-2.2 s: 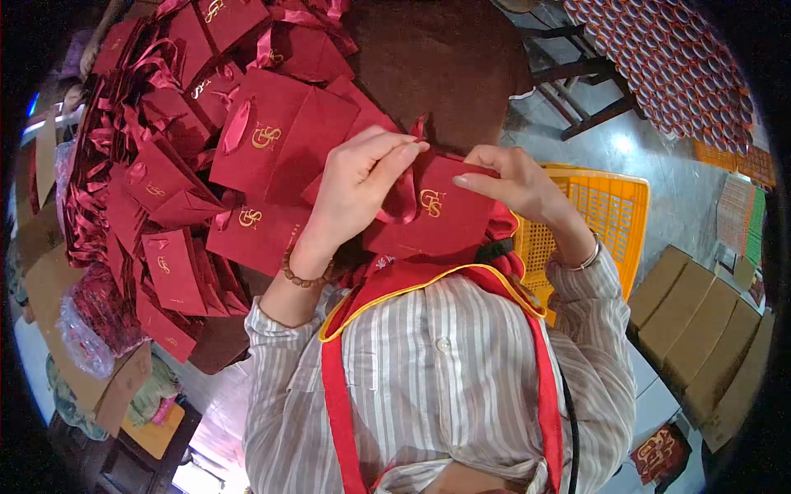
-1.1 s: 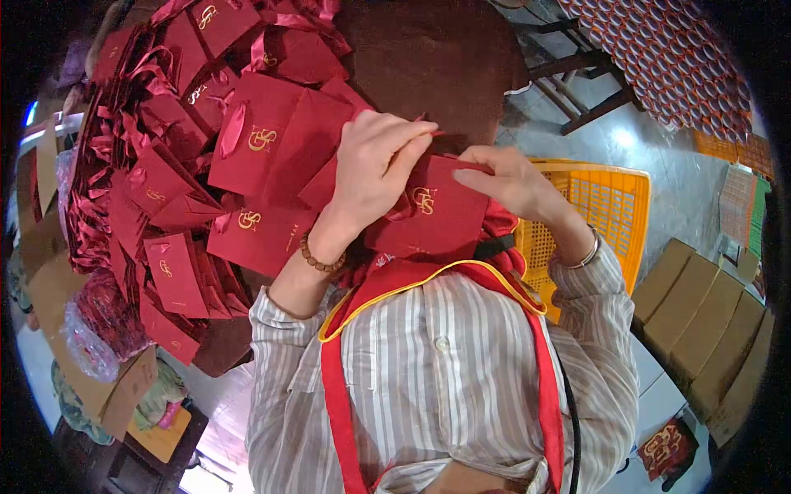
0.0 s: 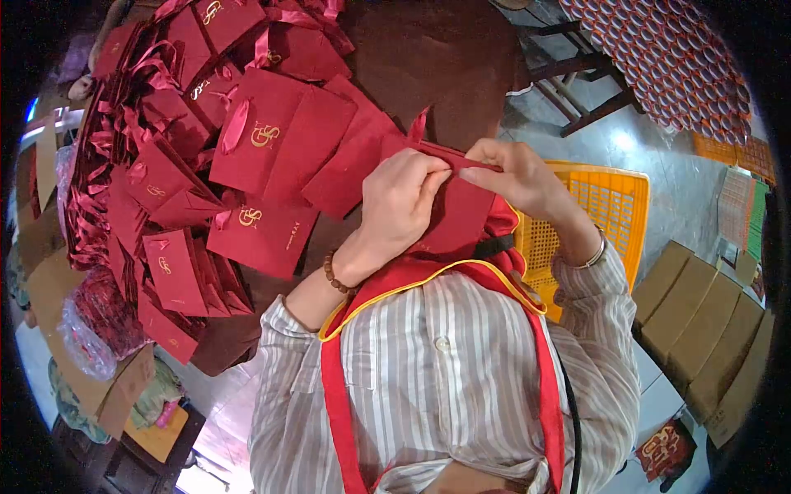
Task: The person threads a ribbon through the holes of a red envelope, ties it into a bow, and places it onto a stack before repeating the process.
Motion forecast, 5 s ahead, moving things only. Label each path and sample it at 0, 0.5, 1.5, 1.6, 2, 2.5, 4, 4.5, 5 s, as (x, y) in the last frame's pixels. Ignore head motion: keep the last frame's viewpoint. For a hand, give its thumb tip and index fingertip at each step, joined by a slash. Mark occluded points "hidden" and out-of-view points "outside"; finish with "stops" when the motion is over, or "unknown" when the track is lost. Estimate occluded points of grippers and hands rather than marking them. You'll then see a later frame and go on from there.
red paper gift bag with gold logo: (440, 201) (441, 201) (438, 201) (436, 201) (438, 200) (439, 198) (431, 213) (428, 212) (428, 204)
red satin ribbon: hidden hidden hidden hidden hidden hidden (447, 221) (477, 159) (442, 172)
left hand: (439, 172)/(437, 167) (444, 175)/(442, 172) (453, 200)/(454, 191) (452, 197)/(452, 191) (452, 190)/(454, 185) (440, 190)/(444, 191) (443, 174)/(442, 169) (440, 170)/(443, 164) (421, 168)/(419, 162)
right hand: (467, 174)/(469, 173) (474, 174)/(467, 181) (476, 177)/(468, 180) (476, 176)/(468, 178) (475, 174)/(465, 173) (488, 178)/(457, 150) (473, 155)/(462, 153) (531, 111)/(524, 109) (474, 179)/(468, 168)

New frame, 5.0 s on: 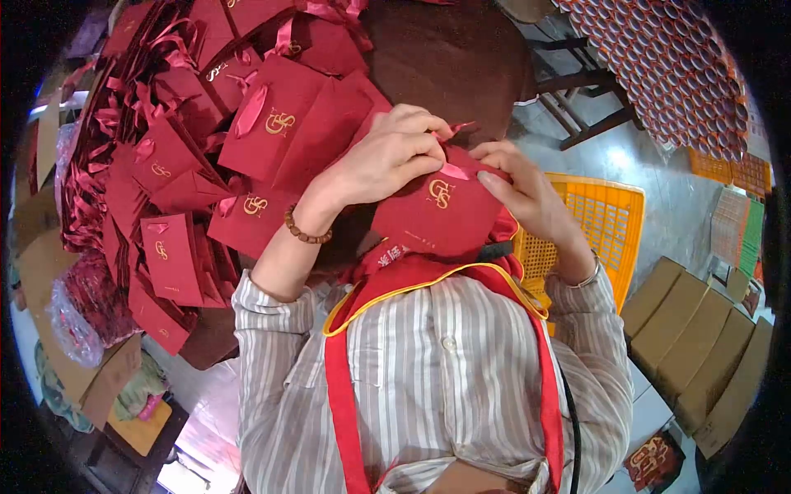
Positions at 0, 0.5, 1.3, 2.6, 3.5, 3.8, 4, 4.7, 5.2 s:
red paper gift bag with gold logo: (439, 201) (442, 201) (436, 204) (441, 223) (475, 196) (476, 202) (495, 203) (476, 168) (506, 204)
red satin ribbon: (455, 172) (454, 174) (446, 177) (441, 237) (470, 208) (477, 204) (494, 207) (518, 195) (556, 190)
left hand: (435, 166)/(433, 160) (428, 168)/(434, 137) (426, 160)/(409, 159) (442, 200)/(422, 168) (418, 202)/(442, 114) (430, 219)/(423, 109) (457, 219)/(443, 122) (517, 248)/(551, 256) (484, 145)/(490, 124)
right hand: (485, 180)/(479, 169) (485, 195)/(482, 179) (510, 176)/(485, 177) (493, 228)/(495, 211) (538, 168)/(506, 154) (580, 168)/(530, 151) (596, 158)/(554, 139) (513, 176)/(504, 117) (536, 180)/(492, 125)

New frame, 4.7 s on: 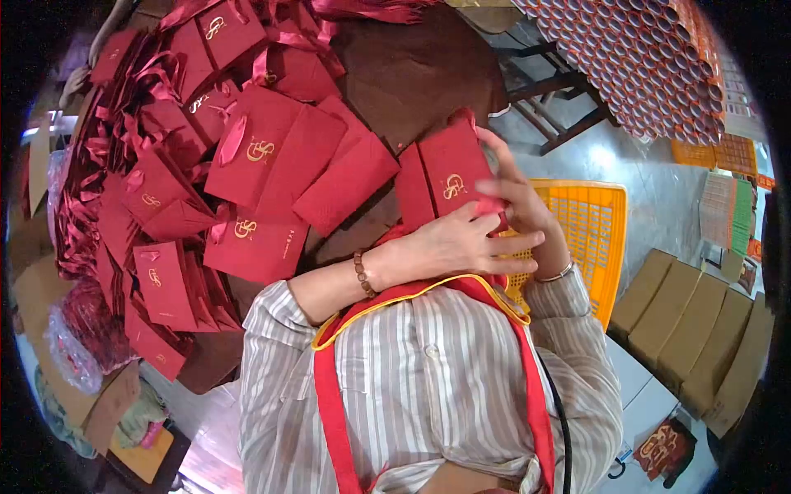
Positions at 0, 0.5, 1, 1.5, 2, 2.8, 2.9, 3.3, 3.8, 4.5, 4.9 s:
red paper gift bag with gold logo: (447, 183) (478, 215) (457, 224) (455, 232) (450, 236) (428, 217) (426, 219) (426, 221) (430, 227) (432, 221) (448, 211)
red satin ribbon: (489, 205) (526, 197) hidden hidden hidden hidden hidden hidden hidden hidden hidden
red paper gift bag with gold logo: (274, 152) (274, 152) (274, 152) (274, 152) (274, 152) (255, 148) (235, 141) (235, 140) (255, 139) stops
flat red paper gift bag: (346, 170) (346, 170) (346, 170) (346, 170) (346, 170) (317, 181) (294, 162) (300, 169) (301, 189) stops
left hand: (494, 257)/(528, 261) (452, 160)/(456, 139) (418, 178)/(422, 162) (411, 185)/(420, 173) (409, 199)/(417, 186) (336, 220)/(340, 177) (317, 194)/(311, 150) (320, 190)/(319, 153) (389, 190)/(389, 181) (381, 123)/(390, 115) (411, 24)/(411, 20)
right hand: (483, 187)/(472, 131) (505, 189)/(459, 140) (463, 189)/(460, 170) (447, 206)/(449, 182) (432, 207)/(435, 196) (415, 187)/(421, 181) (411, 190)/(418, 183) (410, 192)/(417, 186) (413, 197)/(419, 192) (412, 192)/(414, 188) (428, 188)/(429, 182)

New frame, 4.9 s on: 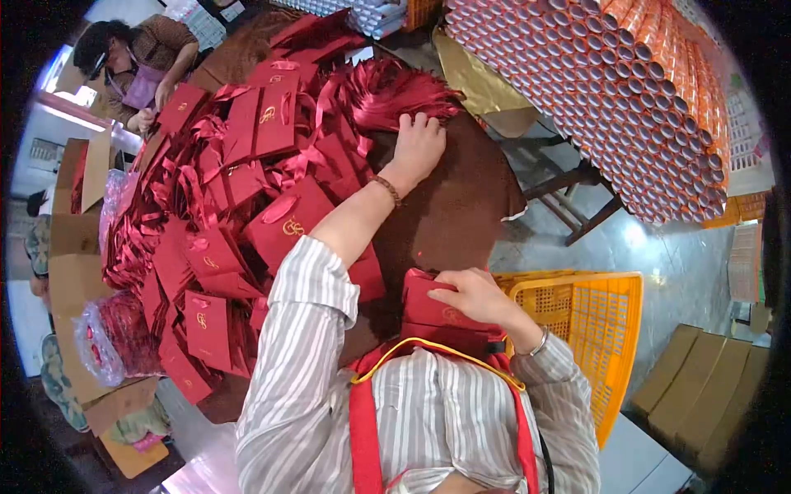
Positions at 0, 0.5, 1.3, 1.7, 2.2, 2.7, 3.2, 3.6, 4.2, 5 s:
red satin ribbon: hidden (394, 76) (376, 342) (374, 341) (374, 339) (381, 336) (379, 337) (376, 337) (374, 346) (380, 343)
left hand: (435, 140)/(435, 135) (400, 64)/(403, 59) (421, 280)/(421, 277) (423, 280)/(422, 279) (424, 287)/(426, 281) (425, 284)/(424, 280) (425, 285)/(421, 281) (420, 279)/(421, 274) (403, 287)/(405, 284) (414, 285)/(415, 282)

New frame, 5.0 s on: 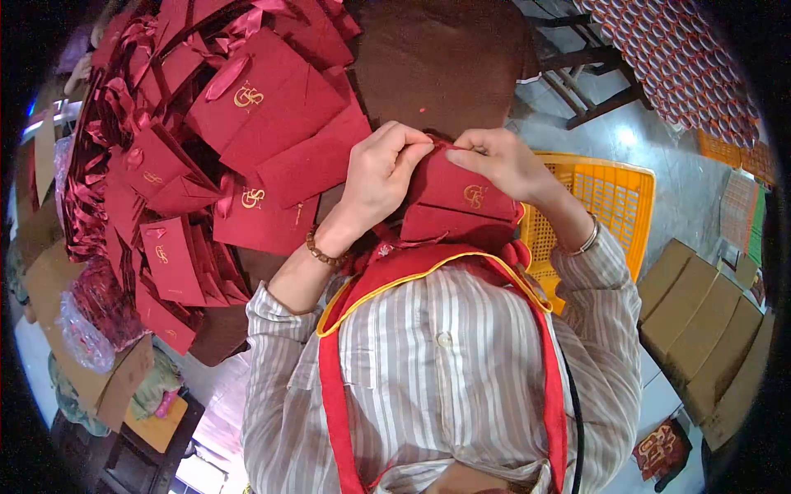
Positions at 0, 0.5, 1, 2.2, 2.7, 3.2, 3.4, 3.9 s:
red satin ribbon: (383, 231) (380, 225) (381, 226) (416, 243) (420, 244) hidden hidden hidden
left hand: (425, 146)/(424, 142) (438, 142)/(437, 139) (437, 143)/(434, 140) (438, 168)/(435, 161) (444, 166)/(445, 161) (448, 184)/(450, 178) (456, 188)/(453, 181) (455, 187)/(454, 181)
right hand: (453, 159)/(457, 163) (462, 167)/(465, 170) (458, 162)/(460, 164) (463, 170)/(460, 166) (468, 174)/(455, 159) (474, 175)/(458, 156) stops

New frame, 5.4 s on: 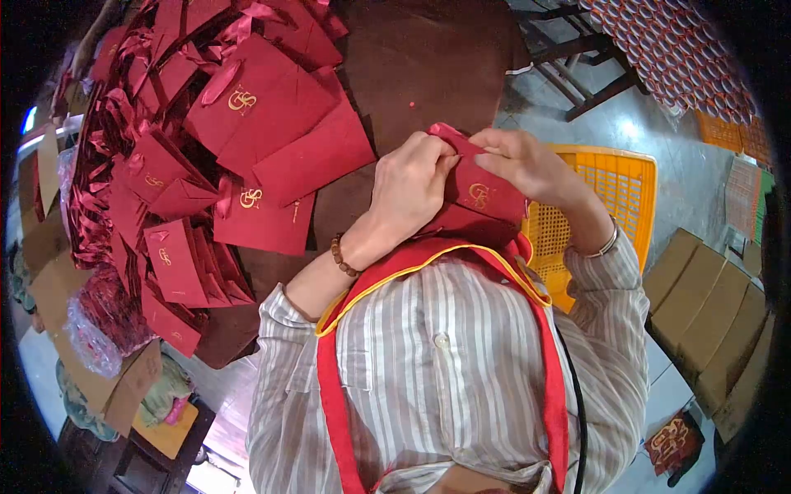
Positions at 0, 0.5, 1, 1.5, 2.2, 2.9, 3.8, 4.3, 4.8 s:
red satin ribbon: hidden hidden hidden hidden hidden (524, 162) (519, 148) (509, 147) (510, 146)
red satin ribbon: (423, 232) (431, 210) (440, 185) (450, 159) (443, 165) (472, 140) (437, 164) stops
left hand: (448, 159)/(446, 153) (453, 164)/(450, 158) (455, 172)/(454, 163) (442, 151)/(446, 142) (449, 146)/(455, 148) (435, 151)/(438, 154) (427, 147)/(434, 147) (432, 147)/(436, 145) (424, 155)/(432, 128)
right hand: (477, 162)/(467, 154) (478, 160)/(466, 151) (478, 160)/(464, 148) (476, 159)/(462, 152) (480, 163)/(468, 158) (509, 106)/(497, 99) (515, 185)/(521, 163) (503, 175)/(513, 174) (495, 175)/(499, 172)

